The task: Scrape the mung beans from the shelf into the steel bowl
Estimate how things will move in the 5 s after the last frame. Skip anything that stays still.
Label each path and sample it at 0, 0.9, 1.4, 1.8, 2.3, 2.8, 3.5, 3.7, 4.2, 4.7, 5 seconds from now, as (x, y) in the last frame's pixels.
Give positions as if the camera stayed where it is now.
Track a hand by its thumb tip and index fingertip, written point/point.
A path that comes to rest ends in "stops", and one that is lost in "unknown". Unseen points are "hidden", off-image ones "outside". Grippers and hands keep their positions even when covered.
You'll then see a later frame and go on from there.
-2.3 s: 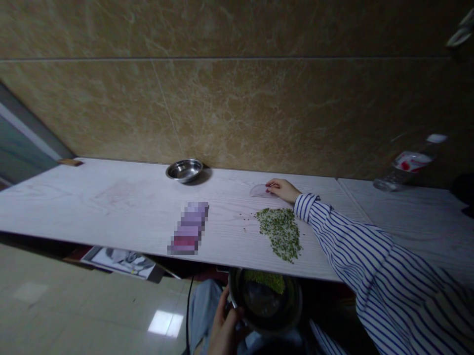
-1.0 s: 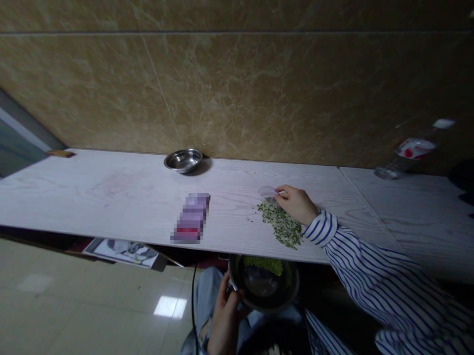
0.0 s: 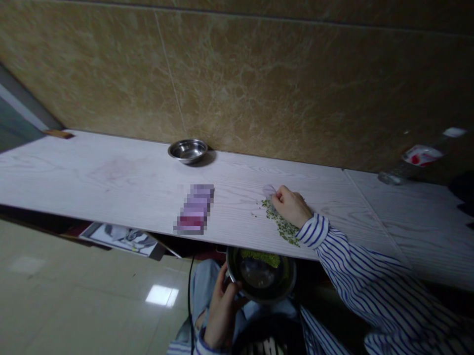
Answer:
clear plastic protractor: (270, 193) (262, 197) (260, 204) (257, 202) (266, 210) (273, 221) (271, 224) (270, 224) (270, 223) stops
large steel bowl: (261, 271) (255, 266) stops
left hand: (238, 277)/(229, 261) (233, 272)/(226, 256) (233, 269)/(226, 254) (233, 270)/(226, 254) (234, 270)/(227, 255) (235, 270)/(227, 254) (235, 270)/(225, 252) stops
right hand: (273, 196)/(277, 201) (269, 200)/(272, 205) (268, 206)/(271, 211) (264, 204)/(266, 208) (273, 212)/(277, 216) (283, 225)/(285, 229) (280, 228)/(284, 232) (279, 227)/(282, 231) (279, 225)/(282, 230) stops

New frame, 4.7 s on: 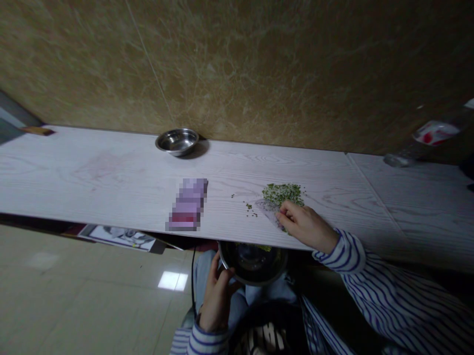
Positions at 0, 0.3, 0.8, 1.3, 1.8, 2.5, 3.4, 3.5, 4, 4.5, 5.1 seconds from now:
clear plastic protractor: (270, 213) (268, 213) (236, 179) (229, 195) (235, 216) (247, 198) (252, 203) (252, 204) (251, 208) (250, 219) (254, 237)
large steel bowl: (253, 258) (252, 258) (244, 256) (242, 256) (247, 257) (250, 257) (251, 256) (252, 257) (252, 258) (251, 259) (254, 262)
left hand: (232, 264)/(223, 247) (231, 264)/(222, 246) (224, 265)/(215, 248) (221, 264)/(212, 247) (226, 265)/(219, 248) (228, 266)/(221, 247) (230, 265)/(221, 247) (230, 265)/(222, 247) (231, 267)/(222, 248) (230, 269)/(221, 250) (232, 275)/(224, 253)
right hand: (278, 215)/(282, 220) (277, 214)/(281, 219) (244, 175)/(242, 178) (233, 187)/(231, 190) (239, 206)/(237, 209) (258, 195)/(256, 198) (263, 203)/(263, 206) (263, 205)/(262, 208) (262, 206)/(261, 209) (262, 216)/(260, 220) (264, 231)/(262, 235)

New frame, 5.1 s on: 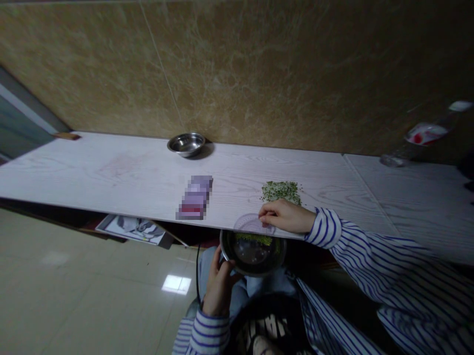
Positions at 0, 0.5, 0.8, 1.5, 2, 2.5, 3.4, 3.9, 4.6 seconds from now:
clear plastic protractor: (253, 225) (264, 214) (281, 208) (305, 201) (312, 216) (298, 225) (289, 211) (287, 206) (289, 199)
large steel bowl: (253, 249) (255, 260) (258, 266) (265, 263) (275, 265) (274, 261) stops
left hand: (233, 258)/(226, 242) (234, 271)/(227, 255) (239, 274)/(232, 257) (245, 270)/(236, 253) (254, 263)/(246, 251) (254, 258)/(246, 247) stops
right hand: (261, 220)/(260, 223) (278, 212)/(276, 215) (291, 211)/(289, 211) (314, 204)/(311, 204) (318, 214)/(313, 213) (312, 221)/(305, 221) (301, 208)/(295, 208) (298, 202)/(292, 202) (300, 195)/(294, 195)

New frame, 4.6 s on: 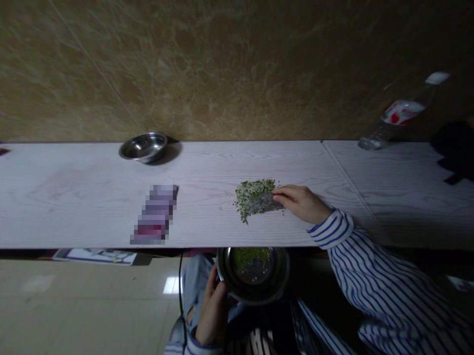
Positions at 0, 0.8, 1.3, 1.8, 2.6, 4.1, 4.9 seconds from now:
clear plastic protractor: (264, 202) (288, 178) (288, 174) (282, 184) (282, 192) (275, 204) (281, 209)
right hand: (275, 197)/(269, 196) (295, 176)/(296, 177) (296, 172)/(295, 174) (288, 182)/(288, 184) (285, 191)/(288, 193) (281, 203)/(280, 205) (289, 208)/(286, 210)

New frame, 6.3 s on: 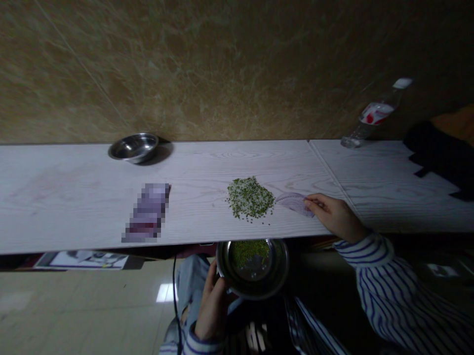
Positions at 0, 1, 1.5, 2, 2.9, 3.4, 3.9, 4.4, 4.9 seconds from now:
clear plastic protractor: (294, 203) (294, 207) (292, 208) (291, 207) (287, 211) (284, 210) (282, 213) stops
right hand: (306, 202)/(302, 203) (307, 206)/(302, 206) (304, 207)/(300, 208) (302, 207)/(297, 207) (298, 210)/(294, 210) (296, 210)/(292, 210) (295, 211)/(290, 212) stops

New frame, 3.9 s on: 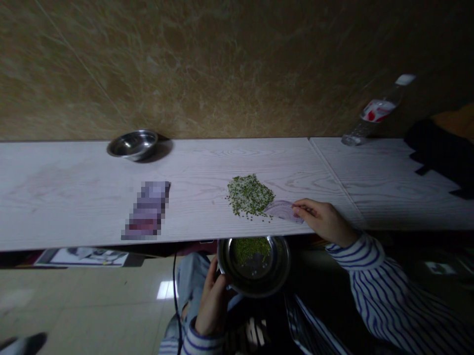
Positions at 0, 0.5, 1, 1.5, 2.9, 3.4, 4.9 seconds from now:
clear plastic protractor: (282, 211) (282, 211) (280, 211) (280, 212) (277, 210) (274, 212) (272, 211)
right hand: (295, 209)/(291, 210) (294, 209)/(290, 210) (292, 209)/(288, 210) (292, 210)/(287, 212) (288, 208)/(284, 210) (286, 209)/(281, 211) (282, 208)/(278, 210)

